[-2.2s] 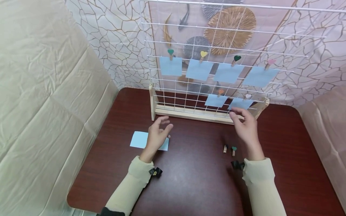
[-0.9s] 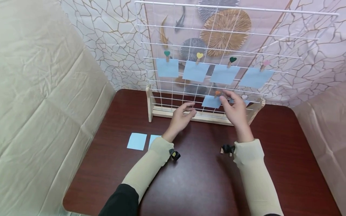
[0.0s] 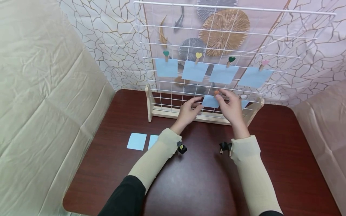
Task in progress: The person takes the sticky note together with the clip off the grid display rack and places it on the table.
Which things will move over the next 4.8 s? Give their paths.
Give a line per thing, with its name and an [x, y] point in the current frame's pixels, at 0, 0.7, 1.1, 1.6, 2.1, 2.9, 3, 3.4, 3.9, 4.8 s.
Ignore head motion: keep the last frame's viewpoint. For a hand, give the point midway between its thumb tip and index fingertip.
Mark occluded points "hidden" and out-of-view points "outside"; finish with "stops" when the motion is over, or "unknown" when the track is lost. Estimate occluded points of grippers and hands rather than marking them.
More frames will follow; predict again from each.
light blue sticky note: [211, 102] [212, 102] [212, 103] [212, 104] [212, 104] [209, 107] [209, 108] [203, 110] [200, 113] [196, 122]
orange heart wooden clip: [216, 94] [216, 95] [216, 95] [215, 95] [215, 96] [217, 97] [217, 97] [215, 99] [215, 103] [217, 113]
left hand: [205, 101] [208, 103] [208, 104] [208, 104] [208, 104] [205, 107] [204, 108] [200, 110] [196, 113] [192, 121]
right hand: [220, 92] [219, 92] [219, 92] [219, 93] [219, 92] [221, 93] [221, 93] [221, 96] [220, 101] [220, 112]

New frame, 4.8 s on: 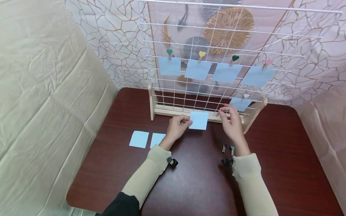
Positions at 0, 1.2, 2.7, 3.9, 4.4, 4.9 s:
light blue sticky note: [198, 121] [189, 133] [182, 141] [182, 143] [181, 143] [178, 140]
orange heart wooden clip: [220, 112] [219, 125] [241, 145] [240, 152] stops
left hand: [195, 120] [186, 132] [180, 137] [177, 137] stops
right hand: [223, 111] [224, 122] [244, 140] [242, 147] [243, 147] [242, 144]

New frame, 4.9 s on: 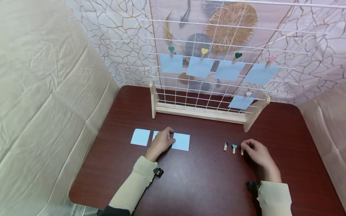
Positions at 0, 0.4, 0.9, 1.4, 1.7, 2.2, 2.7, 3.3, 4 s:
left hand: [178, 134] [184, 133] [201, 123] [218, 114] [219, 113] [224, 109] [228, 106] [233, 103] [235, 103]
right hand: [244, 143] [250, 127] [261, 109] [260, 98] [259, 95] [254, 93] [251, 92] stops

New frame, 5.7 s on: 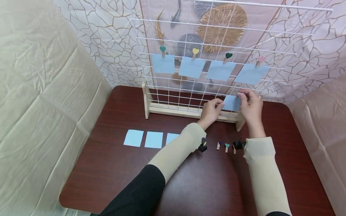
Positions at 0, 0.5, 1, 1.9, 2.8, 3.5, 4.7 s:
light blue sticky note: [232, 103] [230, 106] [227, 109] [215, 118] [205, 133] [201, 138] [198, 144]
white heart wooden clip: [239, 95] [240, 96] [240, 99] [243, 111] [243, 131] [241, 137] [240, 148]
left hand: [227, 103] [223, 106] [220, 109] [209, 118] [201, 132] [198, 137] [195, 140]
right hand: [243, 92] [245, 92] [246, 95] [249, 107] [248, 126] [245, 133] [242, 144]

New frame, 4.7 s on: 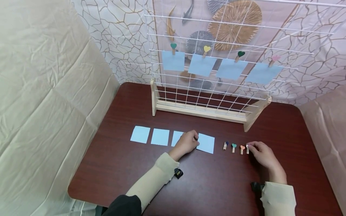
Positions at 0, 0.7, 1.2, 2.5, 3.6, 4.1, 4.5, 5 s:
left hand: [201, 139] [200, 141] [199, 140] [177, 108] [167, 84] [165, 76] [165, 71] [166, 68]
right hand: [250, 145] [250, 145] [250, 143] [215, 112] [189, 86] [184, 72] [181, 62] [179, 53]

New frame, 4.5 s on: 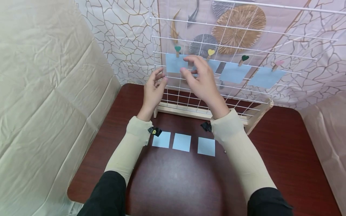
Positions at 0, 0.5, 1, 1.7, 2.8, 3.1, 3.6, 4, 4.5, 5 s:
light blue sticky note: [176, 64] [176, 64] [176, 64] [175, 64] [174, 64] [174, 64] [174, 65] [174, 67] [173, 70] [170, 82]
teal heart wooden clip: [178, 51] [178, 51] [178, 51] [177, 51] [177, 52] [177, 51] [177, 53] [177, 54] [176, 58] [176, 65]
left hand: [169, 73] [169, 70] [170, 68] [172, 66] [171, 66] [170, 67] [171, 69] [170, 71] [169, 75] [165, 85]
right hand: [185, 65] [183, 55] [181, 49] [179, 47] [180, 48] [180, 48] [180, 48] [181, 48] [180, 54] [179, 62]

